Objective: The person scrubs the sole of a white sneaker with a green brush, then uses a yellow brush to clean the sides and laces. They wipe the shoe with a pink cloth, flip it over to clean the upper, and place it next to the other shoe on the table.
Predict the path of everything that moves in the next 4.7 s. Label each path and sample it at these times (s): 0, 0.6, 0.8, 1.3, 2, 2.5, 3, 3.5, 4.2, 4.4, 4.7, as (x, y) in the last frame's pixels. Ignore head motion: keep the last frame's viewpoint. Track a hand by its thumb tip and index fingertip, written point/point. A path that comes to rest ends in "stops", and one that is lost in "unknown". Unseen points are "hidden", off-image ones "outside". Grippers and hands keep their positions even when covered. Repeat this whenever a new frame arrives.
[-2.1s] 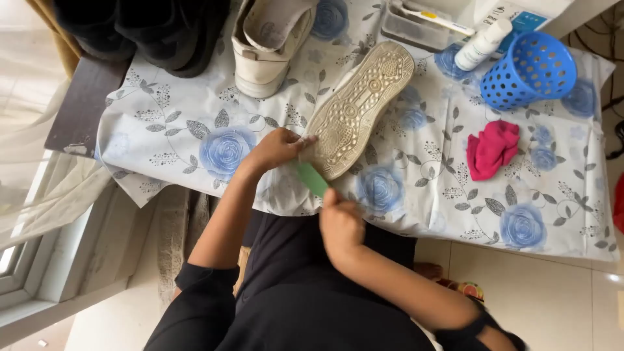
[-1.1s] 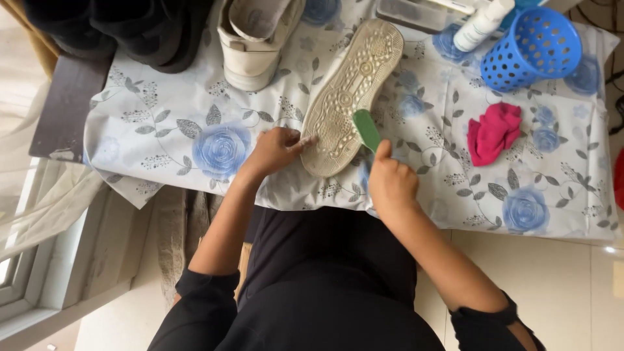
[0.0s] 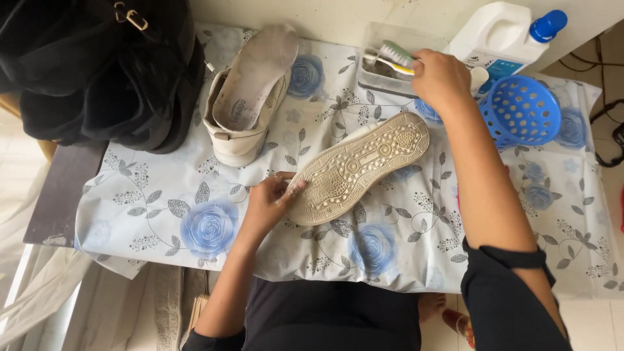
white sneaker with textured beige sole: (358, 168) (356, 172) (355, 175) (352, 177) (352, 181) (353, 180) (354, 180) (355, 183) (353, 183) (349, 184) (348, 184)
green scrub brush: (400, 57) (367, 177) (350, 198) (361, 191) (351, 176) (353, 179) (388, 148) (334, 238) (332, 238) (366, 177) (362, 182)
left hand: (305, 185)/(301, 179) (300, 205)/(291, 195) (302, 209)/(294, 205) (302, 215)/(293, 205) (301, 219)/(293, 205) (303, 224)/(292, 206) (306, 223)/(295, 204) (305, 225)/(292, 206) (305, 230)/(294, 209) (306, 230)/(294, 209) (306, 235)/(296, 212)
right hand: (420, 63)/(413, 59) (374, 202)/(384, 180) (372, 227)/(362, 207) (377, 218)/(364, 193) (358, 212)/(358, 195) (371, 209)/(369, 186) (389, 177)/(399, 151) (362, 270)/(341, 246) (340, 275)/(337, 245) (358, 215)/(368, 184) (359, 222)/(365, 187)

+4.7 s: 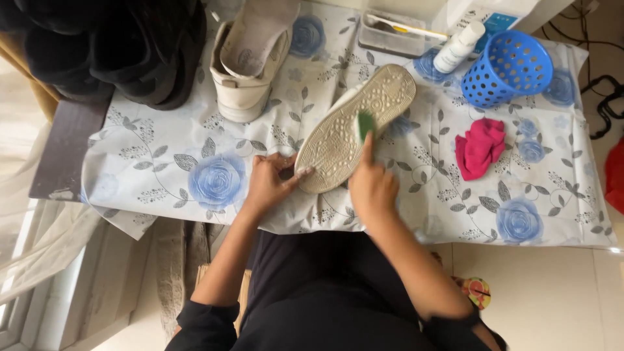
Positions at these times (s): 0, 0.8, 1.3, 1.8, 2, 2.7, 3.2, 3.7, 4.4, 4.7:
white sneaker with textured beige sole: (354, 127) (354, 129) (359, 130) (367, 124) (362, 123) (354, 123) (350, 124) (352, 125) stops
green scrub brush: (367, 129) (406, 85) (359, 141) (404, 117) (411, 103) (413, 103) (391, 64) (367, 110) (375, 107) (361, 114)
left hand: (315, 177)/(303, 158) (315, 178)/(305, 161) (320, 177)/(306, 164) (346, 163)/(331, 122) (369, 147)/(346, 108) (354, 149)/(339, 110) (356, 152)/(339, 109) (350, 143)/(336, 108) (349, 169)/(321, 123) (341, 194)/(305, 137)
right hand: (364, 170)/(369, 133) (401, 123)/(409, 91) (366, 183)/(360, 146) (408, 156)/(413, 122) (410, 142)/(413, 109) (416, 142)/(416, 111) (404, 90)/(393, 68) (368, 145)/(368, 113) (380, 149)/(374, 117) (371, 147)/(365, 112)

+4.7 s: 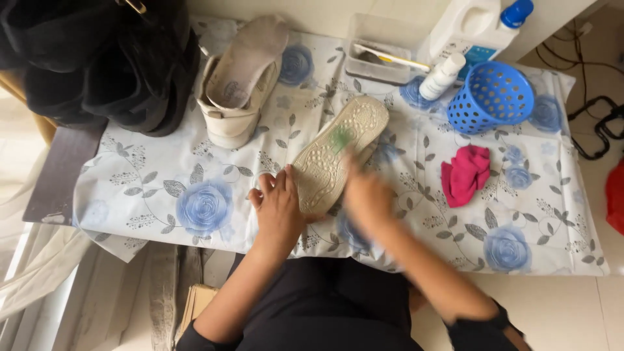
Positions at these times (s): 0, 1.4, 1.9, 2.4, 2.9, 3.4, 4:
green scrub brush: (342, 144) (336, 140) (321, 193) (379, 116) (317, 156) (325, 143) (303, 184)
left hand: (321, 223)/(286, 167) (319, 226)/(286, 172) (316, 230)/(285, 173) (314, 231)/(282, 172) (318, 231)/(283, 174) (318, 230)/(283, 174) (312, 233)/(281, 179)
right hand: (352, 176)/(346, 143) (348, 172)/(339, 144) (335, 210)/(329, 193) (389, 150)/(384, 120) (340, 194)/(327, 156) (334, 160)/(343, 156) (321, 221)/(309, 188)

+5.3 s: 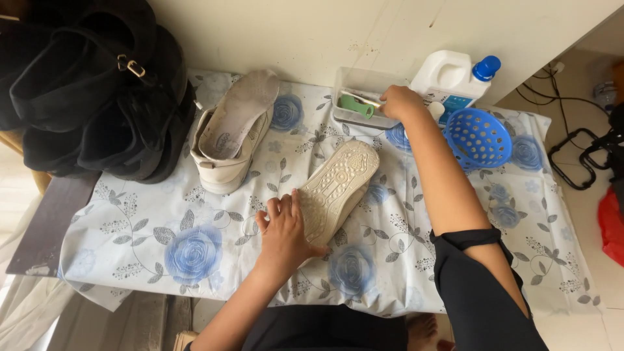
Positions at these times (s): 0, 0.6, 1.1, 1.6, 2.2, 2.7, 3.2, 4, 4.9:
white sneaker with textured beige sole: (334, 193) (331, 213) (328, 218) (333, 214) (332, 215) (332, 213) (332, 216) (327, 218) (326, 214)
white and yellow toothbrush: (375, 103) (403, 127) (381, 181) (318, 251) (335, 235) (312, 279) (335, 259) (319, 241) (293, 274)
left hand: (325, 257)/(292, 193) (297, 271)/(271, 197) (306, 272)/(271, 208) (307, 275)/(275, 213) (306, 278)/(275, 214) (310, 277)/(274, 212) (304, 278)/(275, 215) (298, 280)/(264, 229) (293, 280)/(263, 231)
right hand: (385, 105)/(383, 100) (411, 135)/(412, 132) (391, 198)/(388, 191) (336, 276)/(324, 245) (347, 258)/(338, 225) (337, 301)/(316, 276) (355, 299)/(342, 258) (337, 276)/(324, 238) (325, 303)/(299, 270)

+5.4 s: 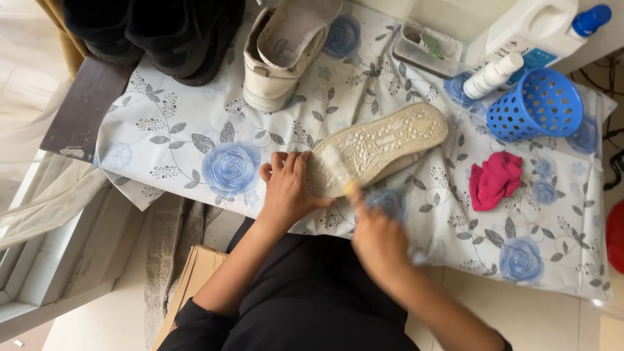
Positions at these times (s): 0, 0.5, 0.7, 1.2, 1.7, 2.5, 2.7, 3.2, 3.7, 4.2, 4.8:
white sneaker with textured beige sole: (375, 149) (376, 150) (377, 149) (378, 151) (379, 150) (377, 151) (382, 147) (388, 146) stops
white and yellow toothbrush: (350, 186) (384, 197) (381, 211) (350, 198) (357, 220) (373, 165) (351, 213) (395, 184) (446, 154) (388, 161) (445, 152)
left hand: (332, 207)/(306, 154) (335, 207)/(307, 151) (334, 207)/(306, 152) (335, 209)/(308, 157) (331, 209)/(309, 157) (332, 207)/(307, 156) (334, 213)/(313, 148) (362, 205)/(324, 139) (364, 209)/(326, 142) (361, 207)/(327, 142) (358, 205)/(329, 143)
right hand: (364, 217)/(353, 183) (395, 229)/(393, 199) (399, 240)/(390, 209) (372, 238)/(354, 201) (386, 258)/(363, 222) (383, 204)/(377, 166) (371, 242)/(357, 215) (402, 218)/(395, 209) (447, 192)/(454, 154) (400, 199)/(394, 164) (442, 188)/(452, 156)

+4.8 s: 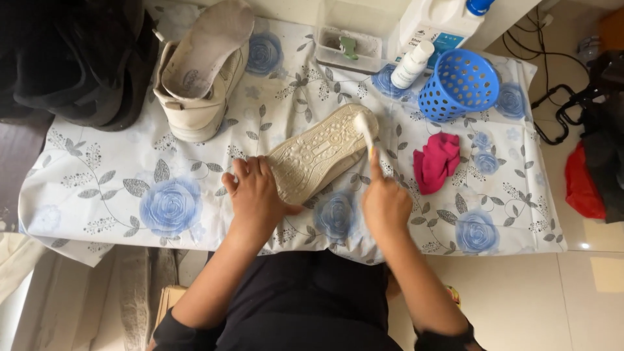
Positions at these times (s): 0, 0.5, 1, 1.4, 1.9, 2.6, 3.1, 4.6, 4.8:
white sneaker with textured beige sole: (319, 154) (321, 151) (321, 155) (309, 153) (310, 150) (320, 157) (305, 169) (309, 163) (318, 159)
white and yellow toothbrush: (371, 150) (320, 189) (382, 155) (355, 156) (351, 170) (377, 52) stops
pink cloth: (436, 162) (436, 162) (436, 162) (436, 162) (436, 162) (436, 162) (374, 199) (288, 161) (287, 174)
left hand: (303, 218)/(262, 163) (302, 216)/(261, 165) (308, 211)/(261, 164) (288, 198)/(254, 162) (286, 193)/(252, 164) (300, 214)/(261, 167) (353, 233)/(367, 177) (272, 227)/(237, 167) (283, 226)/(252, 167)
right hand: (376, 185)/(380, 153) (340, 222)/(328, 188) (383, 187)/(387, 159) (360, 175)/(356, 149) (364, 192)/(358, 171) (411, 37)/(426, 0) (374, 219)/(371, 203) (285, 192)/(273, 171) (293, 204)/(274, 191)

